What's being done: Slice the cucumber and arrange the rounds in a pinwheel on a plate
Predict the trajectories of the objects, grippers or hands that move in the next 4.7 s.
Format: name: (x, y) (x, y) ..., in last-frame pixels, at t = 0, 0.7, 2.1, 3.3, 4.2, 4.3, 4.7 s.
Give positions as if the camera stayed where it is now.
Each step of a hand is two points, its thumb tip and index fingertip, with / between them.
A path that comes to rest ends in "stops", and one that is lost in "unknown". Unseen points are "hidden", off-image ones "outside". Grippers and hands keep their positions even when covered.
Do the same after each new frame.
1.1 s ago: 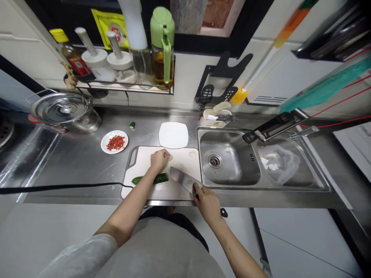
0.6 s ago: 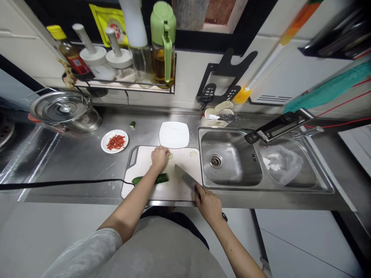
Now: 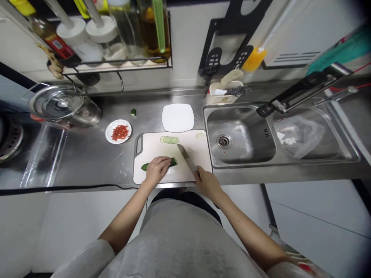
kitchen knife with black handle: (189, 161) (184, 166) (182, 165) stops
right hand: (196, 173)/(195, 172) (192, 179)/(191, 178) (189, 179)/(188, 179) stops

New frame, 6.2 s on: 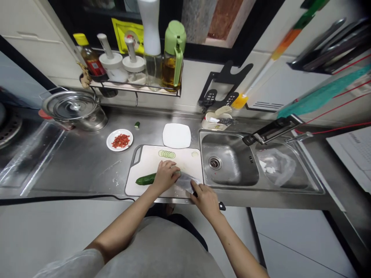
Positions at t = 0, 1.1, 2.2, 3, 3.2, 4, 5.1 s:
kitchen knife with black handle: (187, 183) (200, 184) (177, 179) stops
left hand: (179, 173)/(180, 171) (171, 154)/(173, 152) (166, 179)/(169, 175) (166, 181)/(169, 178) stops
right hand: (192, 192)/(191, 181) (210, 199)/(212, 190) (184, 189)/(184, 191) (182, 194)/(181, 195) stops

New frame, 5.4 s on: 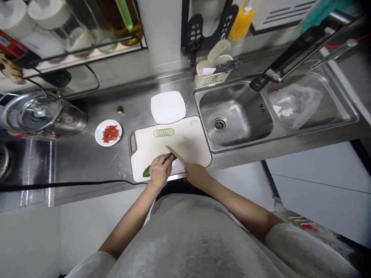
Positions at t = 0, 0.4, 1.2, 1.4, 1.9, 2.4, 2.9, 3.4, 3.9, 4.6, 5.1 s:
kitchen knife with black handle: (178, 156) (178, 156) (178, 155) (183, 155) (190, 153) (188, 151) (188, 151) (192, 150) (189, 161) stops
long green cucumber: (158, 165) (158, 166) (158, 165) (158, 165) (154, 159) (136, 141) stops
thin cucumber round: hidden hidden hidden (180, 151) (188, 148) (186, 147) (186, 148) (189, 146) (181, 154) (163, 153) (157, 154)
left hand: (170, 162)/(173, 156) (170, 162)/(174, 156) (169, 161)/(171, 156) (169, 163)/(169, 156) (157, 160)/(156, 147) (140, 142)/(136, 130) (140, 142)/(132, 131) (152, 141)/(148, 133) (181, 155)/(181, 152) (162, 152)/(161, 152) (155, 155)/(154, 154)
right hand: (187, 169)/(186, 168) (187, 168)/(185, 167) (186, 167)/(187, 167) (194, 167)/(193, 158) (201, 165)/(201, 155) (200, 164)/(199, 154) (200, 164)/(199, 154) (198, 161)/(203, 151) (194, 167)/(195, 156) (198, 169)/(198, 158) (199, 168)/(198, 158)

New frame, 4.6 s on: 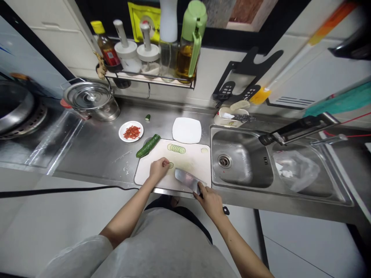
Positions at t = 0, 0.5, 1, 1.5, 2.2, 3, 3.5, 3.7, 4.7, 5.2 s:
kitchen knife with black handle: (189, 181) (189, 180) (189, 179) (185, 173) (174, 174) (173, 173) (172, 173) (172, 173) (177, 179) (181, 181)
thin cucumber round: (170, 165) (164, 165) stops
left hand: (169, 164)/(169, 164) (162, 164)/(162, 163) (165, 167)/(163, 162) (159, 167)/(158, 165) (158, 164)/(158, 164) (158, 164)/(158, 164) (158, 164)/(159, 164) (158, 164)/(158, 164) (158, 164)/(159, 164) (161, 166)/(161, 165)
right hand: (196, 192)/(199, 182) (197, 192)/(199, 182) (200, 189)/(199, 181) (192, 182)/(193, 178) (183, 182)/(183, 181) (182, 182)/(182, 182) (183, 183)/(181, 182) (183, 183)/(181, 182) (191, 191)/(187, 189) (194, 191)/(191, 192)

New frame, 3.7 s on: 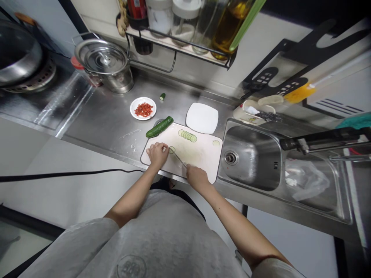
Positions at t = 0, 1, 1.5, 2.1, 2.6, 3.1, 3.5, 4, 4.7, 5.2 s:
kitchen knife with black handle: (180, 159) (184, 166) (188, 169) (189, 168) (200, 166) (211, 171) (209, 169) (210, 169) (183, 161) (179, 161)
thin cucumber round: (194, 138) (194, 138) (194, 138) (194, 138) (194, 138) (195, 140) (196, 139) (187, 147) (169, 151) (170, 151)
thin cucumber round: (172, 150) (172, 150) (173, 150) (157, 149) (156, 151) (156, 151) (156, 151) (156, 151) hidden hidden
left hand: (168, 148)/(167, 148) (168, 148)/(167, 148) (170, 150)/(170, 149) (153, 150)/(154, 148) (178, 145)/(179, 142) (196, 139)/(197, 138) (196, 139)/(196, 139) (185, 145)/(186, 144) (164, 146)/(166, 146) (165, 147)/(168, 147)
right hand: (190, 171)/(188, 170) (197, 180)/(193, 177) (200, 181)/(196, 181) (199, 180)/(197, 180) (207, 179)/(205, 179) (216, 183)/(213, 183) (215, 181)/(213, 181) (215, 181)/(213, 182) (191, 173)/(191, 172) (187, 171)/(187, 171)

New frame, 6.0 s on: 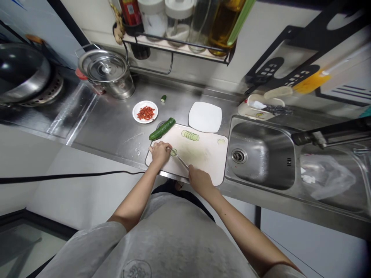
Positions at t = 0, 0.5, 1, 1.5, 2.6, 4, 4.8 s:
kitchen knife with black handle: (182, 161) (182, 161) (182, 161) (185, 164) (196, 166) (202, 163) (212, 168)
thin cucumber round: (173, 152) (173, 152) (174, 152) (173, 152) (174, 152) (160, 152) (161, 153)
left hand: (169, 149)/(172, 149) (169, 149)/(171, 149) (170, 148)/(171, 149) (170, 149)/(172, 149) (171, 150)/(170, 148) (156, 151)/(157, 151) (196, 137)/(199, 134)
right hand: (189, 177)/(190, 172) (190, 178)/(189, 171) (190, 179)/(190, 171) (194, 180)/(193, 173) (205, 179)/(205, 176) (207, 175)/(211, 169) (217, 183)/(220, 178)

